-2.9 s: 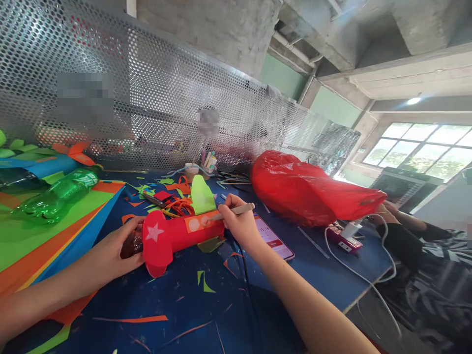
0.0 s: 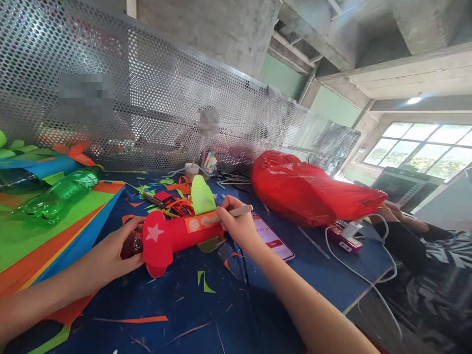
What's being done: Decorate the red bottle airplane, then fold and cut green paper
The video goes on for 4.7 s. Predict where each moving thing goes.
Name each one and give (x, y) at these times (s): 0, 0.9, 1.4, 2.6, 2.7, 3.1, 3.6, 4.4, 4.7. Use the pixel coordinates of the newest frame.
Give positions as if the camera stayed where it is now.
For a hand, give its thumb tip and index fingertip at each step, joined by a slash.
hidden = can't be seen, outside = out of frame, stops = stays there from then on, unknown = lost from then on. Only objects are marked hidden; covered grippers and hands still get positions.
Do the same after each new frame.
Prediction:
gray marker pen: (229, 214) (229, 215) (231, 212) (232, 213) (232, 213) (233, 212) (233, 213) (228, 215) (243, 207)
right hand: (217, 209)/(224, 215) (218, 209)/(224, 215) (219, 210)/(225, 214) (219, 207)/(227, 213) (219, 207)/(227, 213) (221, 208)/(229, 213) (219, 206)/(226, 212) (215, 208)/(223, 215) (230, 194)/(236, 206)

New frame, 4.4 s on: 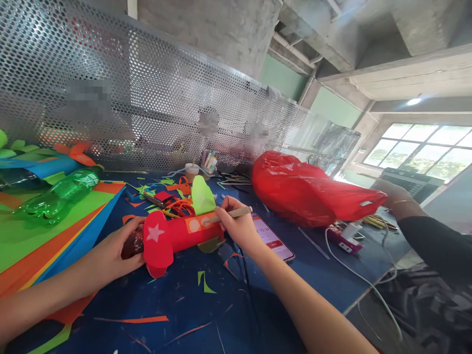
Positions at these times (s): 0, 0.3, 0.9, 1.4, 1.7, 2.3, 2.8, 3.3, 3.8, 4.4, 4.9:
gray marker pen: (229, 215) (244, 207) (237, 209) stops
right hand: (216, 208)/(224, 215) (230, 194)/(236, 206) (224, 202)/(231, 210) stops

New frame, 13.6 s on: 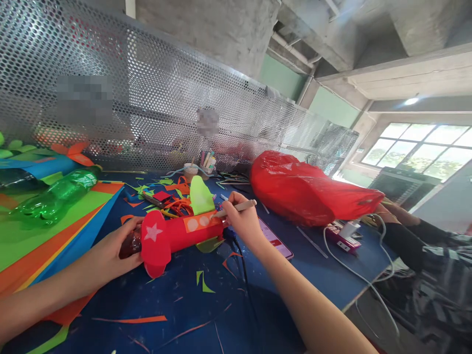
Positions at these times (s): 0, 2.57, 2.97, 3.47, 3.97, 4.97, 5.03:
gray marker pen: (235, 208) (229, 213) (231, 213) (233, 215) (191, 295) stops
left hand: (149, 246)/(151, 222) (139, 239)/(139, 218) (139, 239)/(140, 218) (142, 233)/(141, 218) (139, 234)/(143, 216) stops
right hand: (223, 203)/(230, 210) (216, 203)/(224, 212) (218, 204)/(225, 212) (218, 201)/(225, 213) (186, 282)/(177, 278) (260, 223)/(259, 231) (261, 223)/(260, 232)

